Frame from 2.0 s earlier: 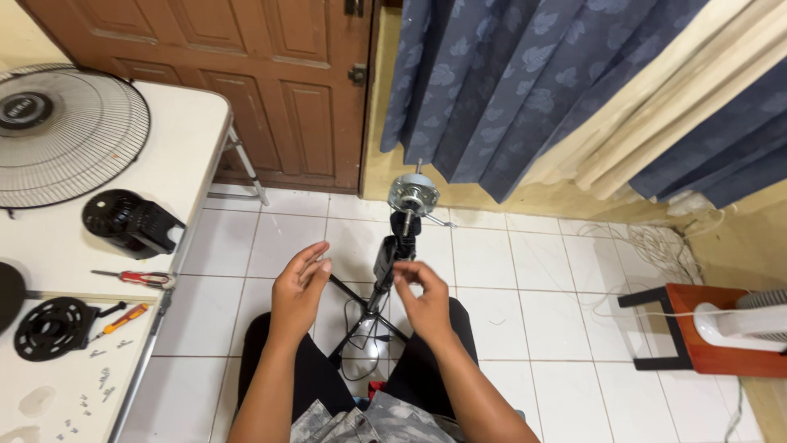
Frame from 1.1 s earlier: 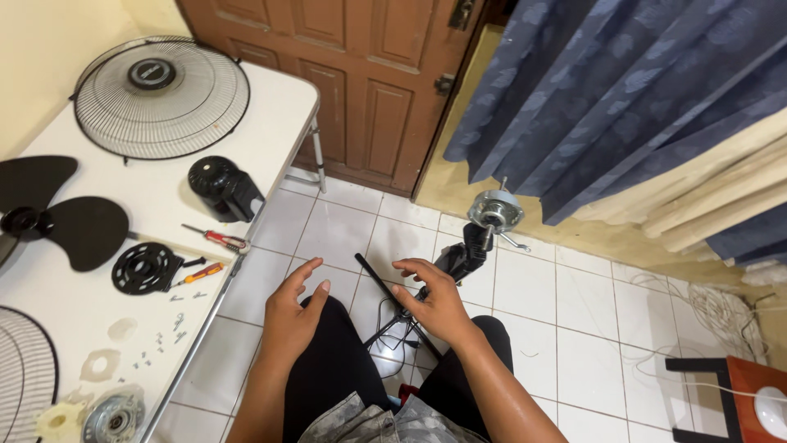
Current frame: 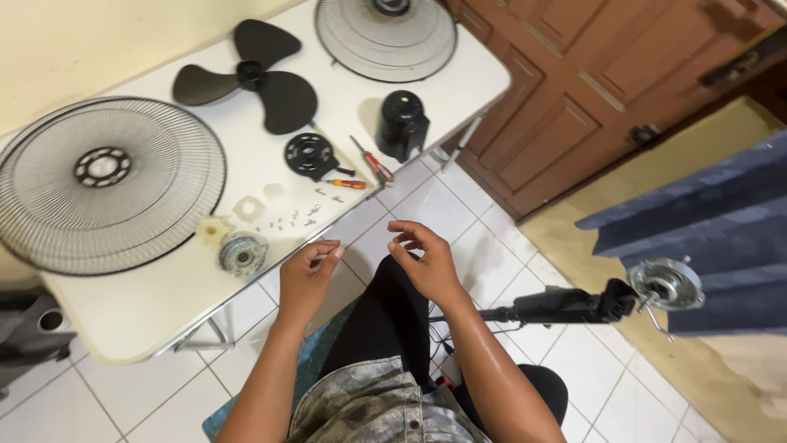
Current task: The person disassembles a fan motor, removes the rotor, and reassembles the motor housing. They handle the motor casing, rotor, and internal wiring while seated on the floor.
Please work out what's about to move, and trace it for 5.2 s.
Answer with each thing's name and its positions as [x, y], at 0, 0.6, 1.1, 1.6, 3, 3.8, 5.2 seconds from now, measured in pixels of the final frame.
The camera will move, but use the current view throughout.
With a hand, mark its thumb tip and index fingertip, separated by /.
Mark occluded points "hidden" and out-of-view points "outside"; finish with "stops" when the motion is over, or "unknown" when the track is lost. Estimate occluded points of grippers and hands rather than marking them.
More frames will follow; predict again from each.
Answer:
round silver motor end cover: [242, 255] [242, 250] [251, 251] [249, 259] [405, 248] [528, 299] [677, 429]
left hand: [339, 250]/[339, 248] [268, 259]/[203, 249] [278, 261]/[230, 244] [278, 269]/[224, 243] [418, 279]/[388, 210] [522, 334]/[527, 267] [606, 339]/[605, 289]
right hand: [391, 245]/[390, 226] [355, 245]/[353, 227] [329, 255]/[324, 236] [312, 262]/[308, 243] [431, 254]/[428, 236] [542, 313]/[536, 291] outside/[683, 407]

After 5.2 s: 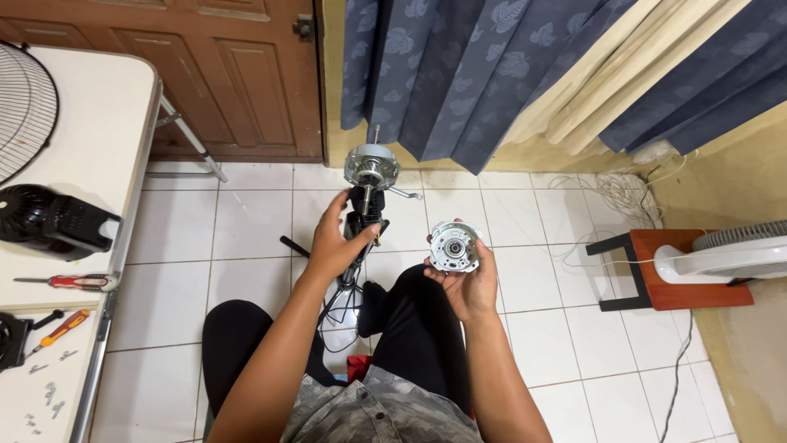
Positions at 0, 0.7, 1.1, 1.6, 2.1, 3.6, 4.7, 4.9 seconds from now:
round silver motor end cover: [454, 247] [458, 253] [455, 254] [435, 252] [417, 255] [403, 247] [418, 227] [438, 221]
silver motor housing with rotor shaft: [371, 166] [373, 175] [371, 173] [367, 176] stops
left hand: [377, 228]/[346, 191] [338, 159]/[364, 147] [361, 162]/[360, 158] [364, 167]/[379, 157] [361, 172]/[369, 165] [367, 172]/[369, 164] [368, 174]/[375, 161] [371, 174]/[376, 162]
right hand: [481, 240]/[455, 220] [484, 244]/[457, 228] [482, 246]/[453, 229] [460, 243]/[433, 229] [442, 244]/[415, 229] [427, 239]/[403, 221] [441, 219]/[423, 199] [422, 230]/[449, 198]

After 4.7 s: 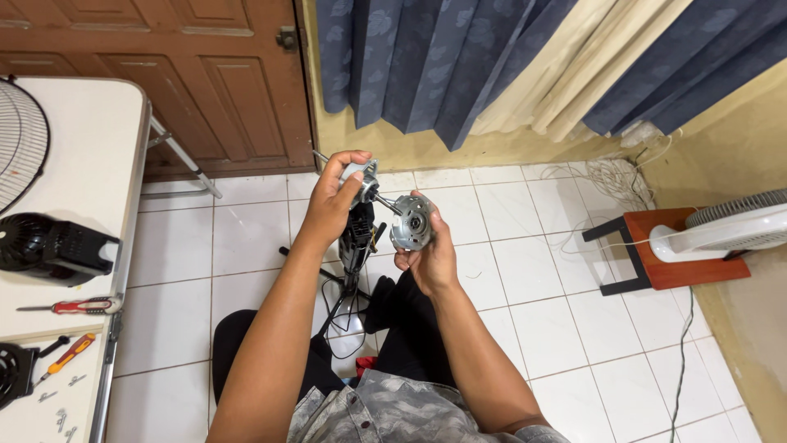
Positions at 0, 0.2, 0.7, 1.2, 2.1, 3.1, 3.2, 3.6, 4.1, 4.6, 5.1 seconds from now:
round silver motor end cover: [413, 223] [432, 215] [425, 232] [419, 236] [451, 235] [439, 234] [437, 235] [435, 231] [438, 229] [437, 223] [417, 202]
right hand: [435, 213]/[416, 195] [417, 224]/[441, 192] [398, 250]/[442, 209] [394, 254]/[432, 207] [473, 233]/[447, 207] [461, 233]/[435, 212] [458, 232]/[432, 211] [458, 229]/[432, 210] [462, 227]/[432, 211] [462, 221]/[433, 205] [443, 199]/[412, 184]

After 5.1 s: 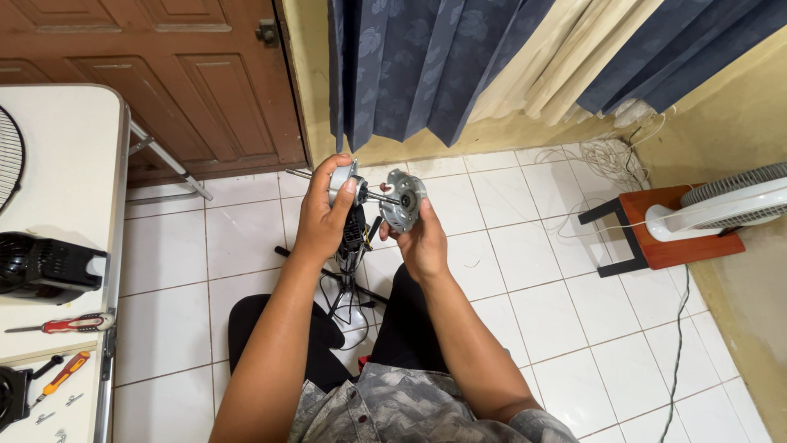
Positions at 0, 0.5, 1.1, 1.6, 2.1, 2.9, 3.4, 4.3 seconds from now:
round silver motor end cover: [402, 201] [401, 198] [408, 202] [420, 224] [386, 235] [222, 296] [224, 316] [301, 283]
silver motor housing with rotor shaft: [347, 186] [348, 188] [345, 182] [347, 169] [349, 161] stops
left hand: [352, 182]/[348, 159] [363, 187]/[350, 165] [348, 175]/[343, 150] [346, 185]/[324, 150] [308, 209]/[293, 181] [215, 319]/[195, 281] [253, 338]/[198, 300] [324, 310]/[286, 259]
right hand: [428, 197]/[396, 182] [432, 190]/[388, 184] [436, 196]/[399, 185] [453, 215]/[407, 201] [421, 218]/[372, 212] [236, 254]/[224, 279] [236, 275]/[236, 291] [368, 223]/[356, 193]

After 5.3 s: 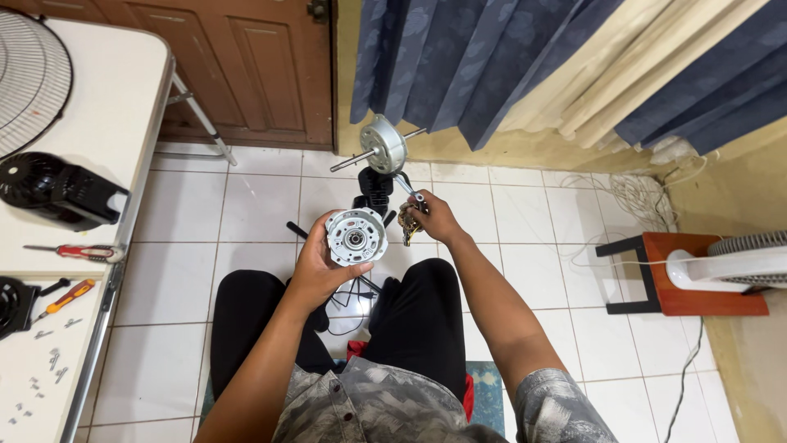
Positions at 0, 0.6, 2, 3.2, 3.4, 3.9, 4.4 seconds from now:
round silver motor end cover: [355, 237] [358, 248] [332, 245] [375, 251] [371, 249] stops
copper-wound stator with wires: [409, 220] [411, 239] [395, 229] [380, 249] [376, 247] [373, 247] [367, 249]
left hand: [369, 266]/[349, 214] [368, 277]/[353, 224] [340, 278]/[328, 213] [361, 282]/[372, 219] [362, 278]/[369, 217] [364, 275]/[366, 217] [360, 275]/[360, 217]
right hand: [408, 211]/[411, 203] [420, 211]/[409, 219] [407, 268]/[408, 193] [381, 281]/[392, 217] [374, 278]/[387, 218] [371, 280]/[384, 218] [368, 279]/[383, 209]

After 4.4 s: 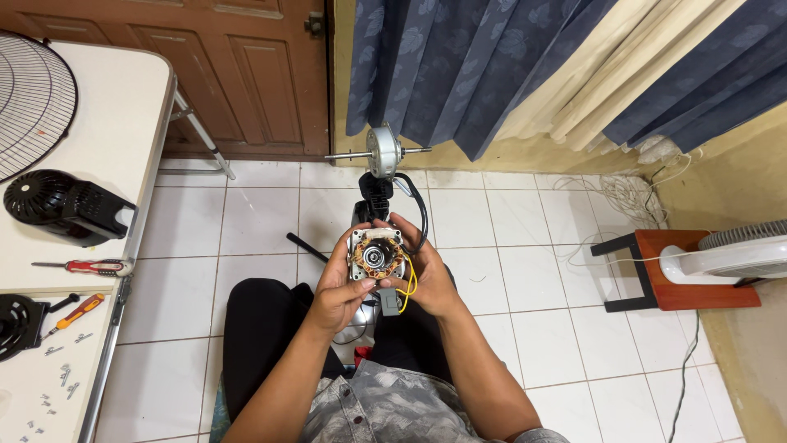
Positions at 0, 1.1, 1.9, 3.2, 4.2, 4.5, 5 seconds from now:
copper-wound stator with wires: [376, 256] [374, 257] [380, 265] [386, 266] [386, 269] [390, 270] [391, 264]
left hand: [371, 282]/[367, 225] [363, 281]/[360, 228] [367, 288]/[370, 235] [369, 281]/[374, 239] [367, 258]/[375, 242] [372, 259]/[380, 243] [383, 258]/[384, 238]
right hand: [378, 285]/[390, 217] [377, 287]/[387, 227] [375, 295]/[384, 241] [374, 293]/[387, 246] [374, 298]/[384, 244] [377, 298]/[388, 246] [384, 295]/[393, 238]

